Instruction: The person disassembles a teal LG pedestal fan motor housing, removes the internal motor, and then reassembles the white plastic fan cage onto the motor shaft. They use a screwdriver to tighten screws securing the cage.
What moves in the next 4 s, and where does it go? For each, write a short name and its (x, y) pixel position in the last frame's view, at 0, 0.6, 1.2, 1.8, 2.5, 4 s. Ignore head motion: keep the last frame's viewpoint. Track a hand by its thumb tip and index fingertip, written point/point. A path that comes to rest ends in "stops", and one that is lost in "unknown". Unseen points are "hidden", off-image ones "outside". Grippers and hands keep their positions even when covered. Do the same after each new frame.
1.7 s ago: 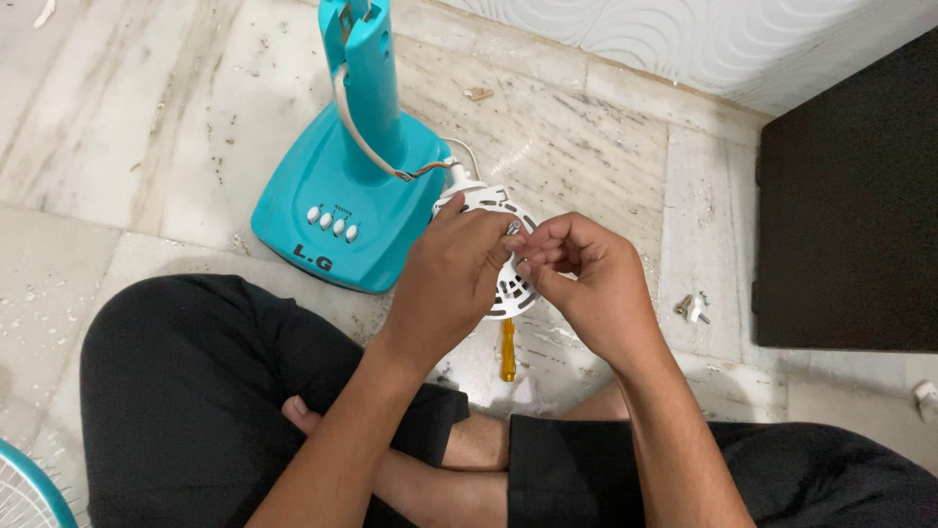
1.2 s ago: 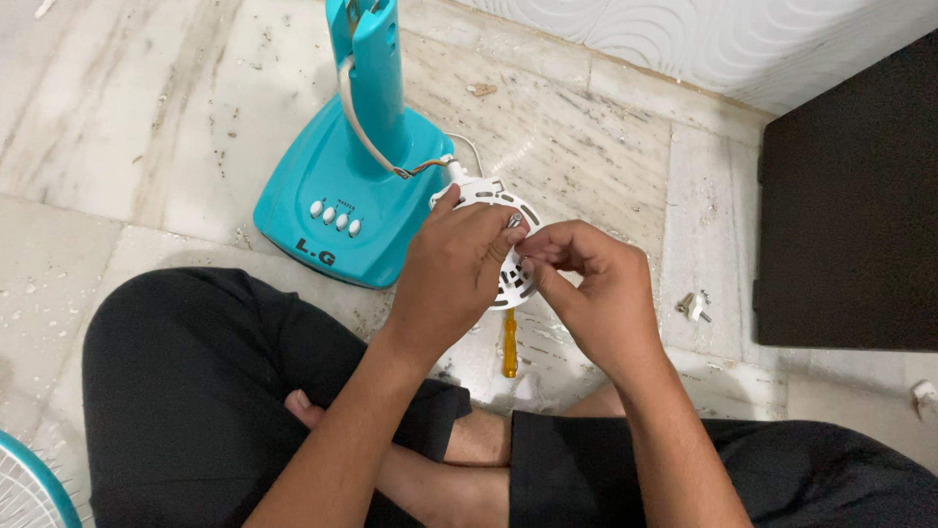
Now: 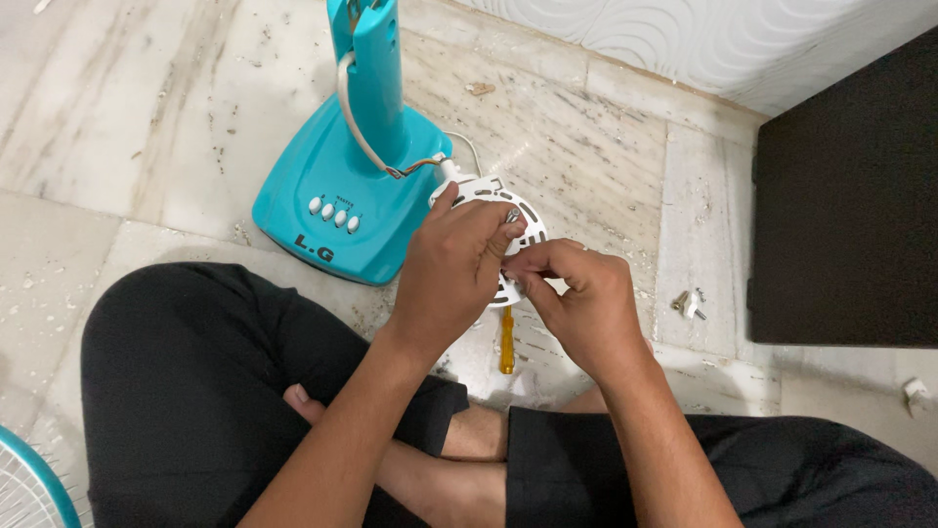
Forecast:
left hand: (515, 223)/(513, 224) (518, 226)/(513, 225) (519, 227)/(516, 227) (519, 228)/(515, 231) (517, 229)/(515, 229) (524, 231)/(512, 243)

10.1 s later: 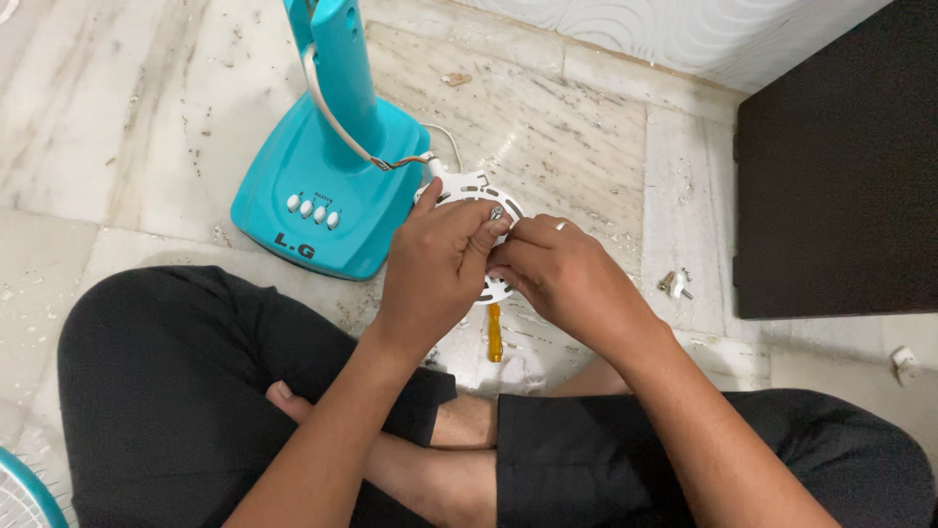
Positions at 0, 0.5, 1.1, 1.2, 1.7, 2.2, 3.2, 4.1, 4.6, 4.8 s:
yellow-handled screwdriver: (494, 324) (494, 324) (494, 324) (494, 324) (494, 324) (583, 247) (598, 226) (506, 335) stops
left hand: (499, 216)/(501, 222) (500, 218)/(501, 224) (503, 220)/(498, 221) (502, 217)/(499, 219) (502, 218)/(498, 217) (498, 214)/(496, 214) (490, 226)/(488, 219) (496, 223)/(488, 209) stops
right hand: (497, 278)/(500, 265) (500, 278)/(498, 264) (521, 258)/(516, 247) (531, 251)/(529, 243) (488, 350)/(531, 350) (593, 271)/(600, 265) (627, 225)/(623, 205) (515, 319)/(509, 308) (540, 251)/(535, 242) (523, 259)/(518, 245)

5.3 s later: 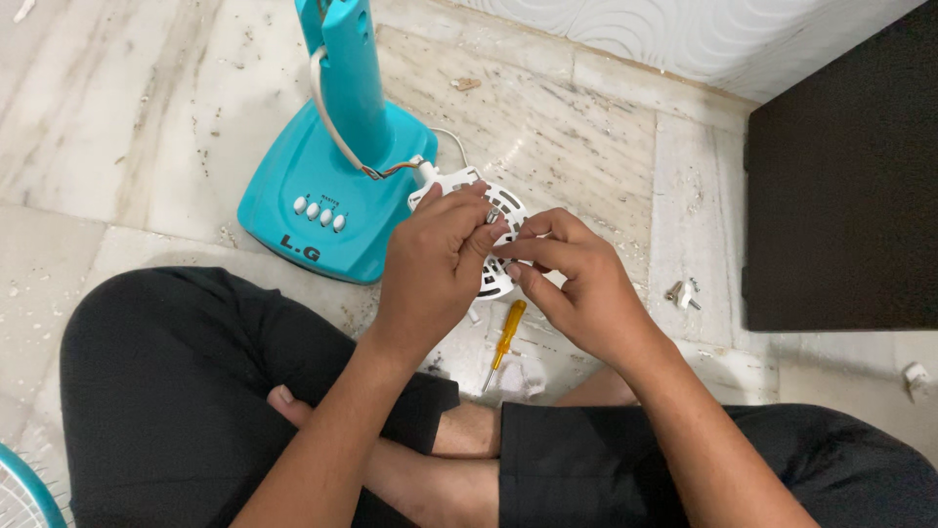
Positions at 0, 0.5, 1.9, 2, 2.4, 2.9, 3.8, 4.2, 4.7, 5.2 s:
right hand: (519, 273)/(501, 253) (516, 278)/(491, 254) (505, 282)/(499, 271) (504, 282)/(500, 269) (507, 273)/(505, 261) (505, 283)/(503, 267) stops

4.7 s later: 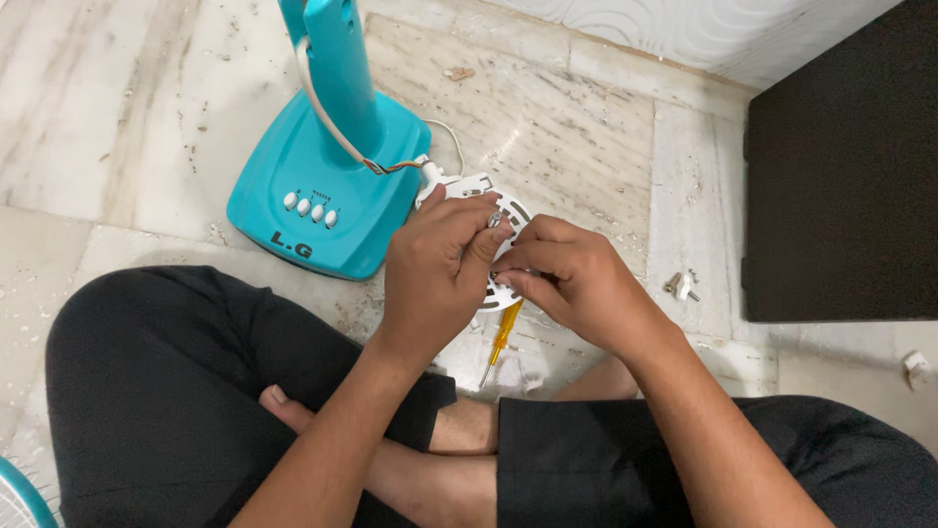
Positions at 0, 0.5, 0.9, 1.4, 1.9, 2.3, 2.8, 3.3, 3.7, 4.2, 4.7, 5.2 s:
right hand: (504, 280)/(499, 269) (506, 280)/(501, 269) (503, 277)/(503, 268) (509, 281)/(500, 269) (508, 282)/(502, 268) (512, 282)/(500, 271) (512, 281)/(501, 270) (513, 280)/(502, 269) (512, 282)/(500, 271) (505, 284)/(503, 271) (508, 280)/(514, 268) (525, 305)/(542, 306)

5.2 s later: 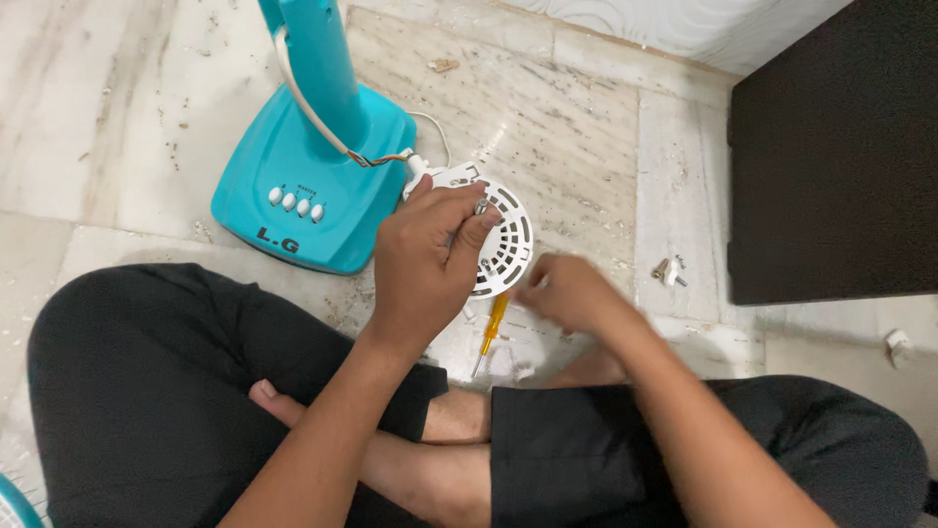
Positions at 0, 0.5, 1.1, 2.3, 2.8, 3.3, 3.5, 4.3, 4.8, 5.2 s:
yellow-handled screwdriver: (492, 327) (552, 242) (532, 232) (513, 242) (515, 243) (521, 253) (526, 251) (516, 243) stops
right hand: (516, 297)/(533, 297) (550, 225)/(557, 195) (546, 242)/(584, 188) (538, 239)/(546, 207) (535, 246)/(550, 210) (531, 262)/(568, 234) (532, 255)/(560, 229) (531, 250)/(542, 210) (520, 254)/(525, 212) (513, 257)/(533, 216)

